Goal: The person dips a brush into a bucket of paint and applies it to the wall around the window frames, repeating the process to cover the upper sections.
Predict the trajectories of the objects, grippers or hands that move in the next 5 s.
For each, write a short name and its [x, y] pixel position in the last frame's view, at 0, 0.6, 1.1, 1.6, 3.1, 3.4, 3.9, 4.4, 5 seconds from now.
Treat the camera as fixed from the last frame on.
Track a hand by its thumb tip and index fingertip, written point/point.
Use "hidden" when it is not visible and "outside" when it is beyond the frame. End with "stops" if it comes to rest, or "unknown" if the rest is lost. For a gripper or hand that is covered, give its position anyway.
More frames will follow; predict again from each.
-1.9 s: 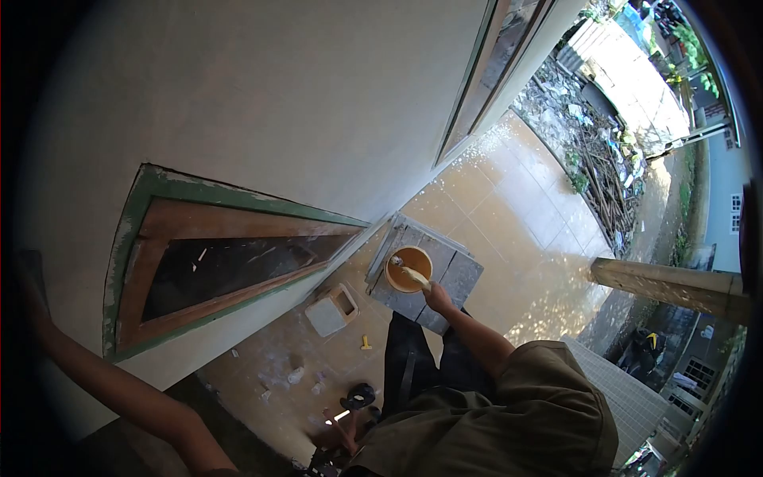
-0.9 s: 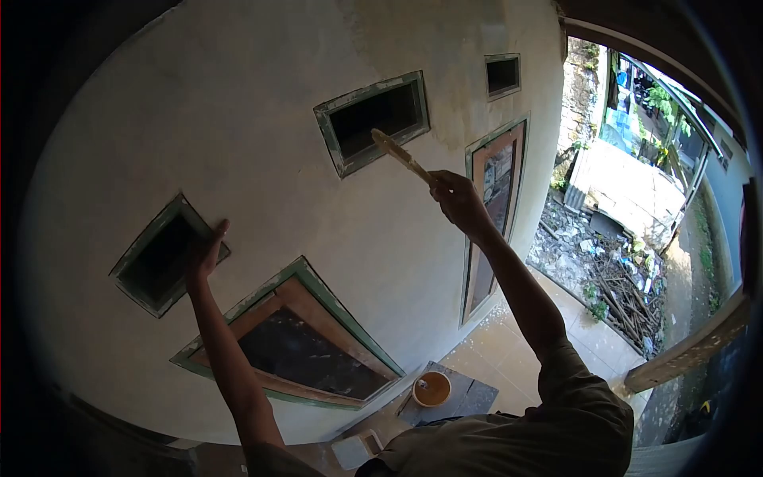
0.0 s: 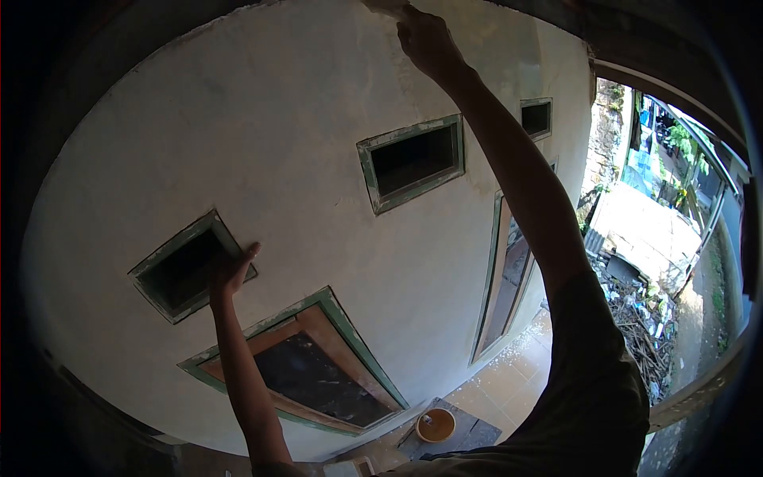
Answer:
wide paintbrush with pale handle: [389, 7] [388, 11] [421, 113] hidden hidden [425, 102] [425, 125] [390, 25] [378, 45]
right hand: [400, 26]/[404, 14] [405, 22]/[408, 13] [444, 103]/[443, 100] outside [419, 11]/[424, 12] [447, 109]/[448, 104] [444, 121]/[441, 117] [417, 24]/[419, 22] [401, 63]/[402, 58]

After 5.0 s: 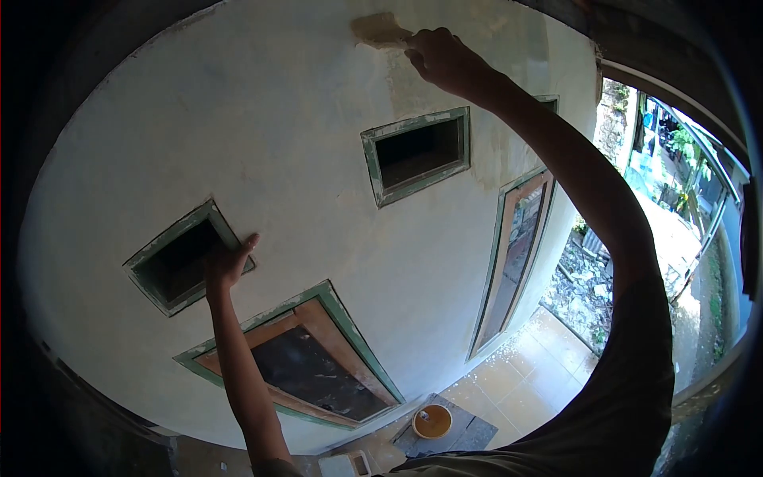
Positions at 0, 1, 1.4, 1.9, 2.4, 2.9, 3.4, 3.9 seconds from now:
wide paintbrush with pale handle: [386, 32] [400, 61] [405, 74] [442, 110] [428, 92] [412, 73] [444, 88] hidden

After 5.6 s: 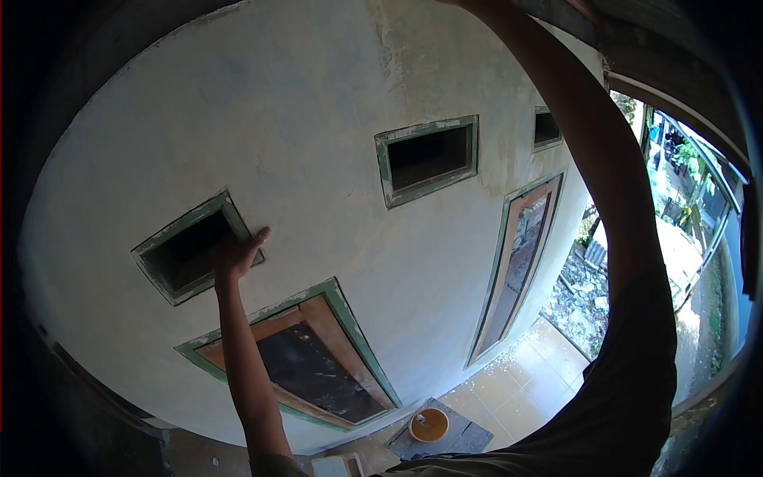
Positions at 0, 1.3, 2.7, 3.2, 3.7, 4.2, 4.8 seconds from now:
wide paintbrush with pale handle: hidden [441, 421] [436, 428] [439, 424] [455, 379] [403, 60] outside
right hand: outside [443, 428]/[448, 427] [437, 430]/[438, 432] [445, 435]/[449, 431] [464, 397]/[467, 393] [427, 102]/[429, 75] [394, 20]/[396, 12]

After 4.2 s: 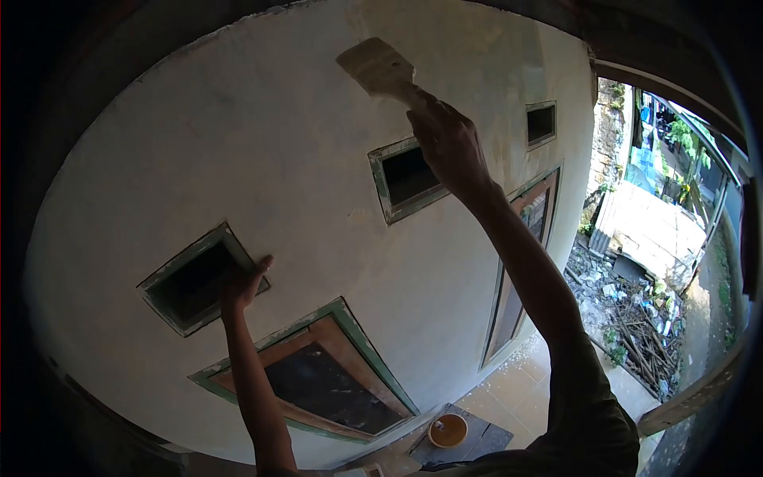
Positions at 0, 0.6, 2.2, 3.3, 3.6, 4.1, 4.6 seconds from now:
wide paintbrush with pale handle: [389, 76] [365, 10] hidden hidden [367, 27] [413, 164] [397, 129]
right hand: [416, 118]/[416, 90] [375, 35]/[376, 25] unknown

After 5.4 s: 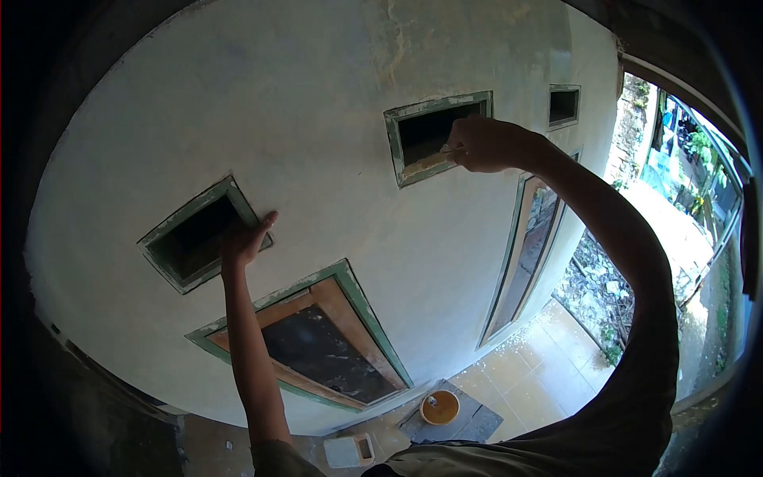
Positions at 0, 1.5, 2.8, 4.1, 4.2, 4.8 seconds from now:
wide paintbrush with pale handle: [434, 159] [362, 7] outside outside [423, 25] [446, 53]
left hand: [277, 218]/[253, 220] [213, 6]/outside stops
right hand: [453, 152]/[454, 150] [391, 29]/[390, 16] [420, 13]/outside [438, 12]/outside [450, 42]/[448, 32] [471, 46]/[463, 39]

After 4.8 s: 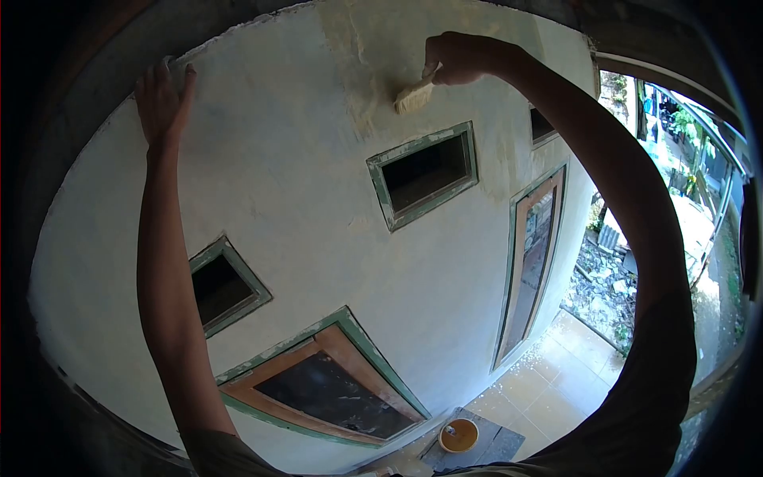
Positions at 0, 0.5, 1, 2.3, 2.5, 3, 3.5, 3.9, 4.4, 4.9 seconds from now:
wide paintbrush with pale handle: [420, 92] [405, 20] [458, 203] [468, 433] [469, 435] [467, 435] [464, 438] [467, 439] [471, 437] [468, 418]
left hand: [190, 66]/[165, 58] [191, 65]/[166, 55] [205, 76]/[181, 55] [389, 327]/[389, 314] [387, 329]/[384, 317] [386, 329]/[382, 317] [387, 328]/[383, 316] [387, 328]/[383, 315] [392, 326]/[394, 312] [387, 311]/[385, 291]
right hand: [443, 81]/[435, 75] [429, 39]/[431, 33] [479, 217]/[475, 207] [466, 438]/[467, 440] [466, 441]/[467, 441] [465, 441]/[466, 440] [463, 443]/[465, 443] [466, 444]/[467, 443] [475, 445]/[475, 440] [480, 421]/[479, 419]

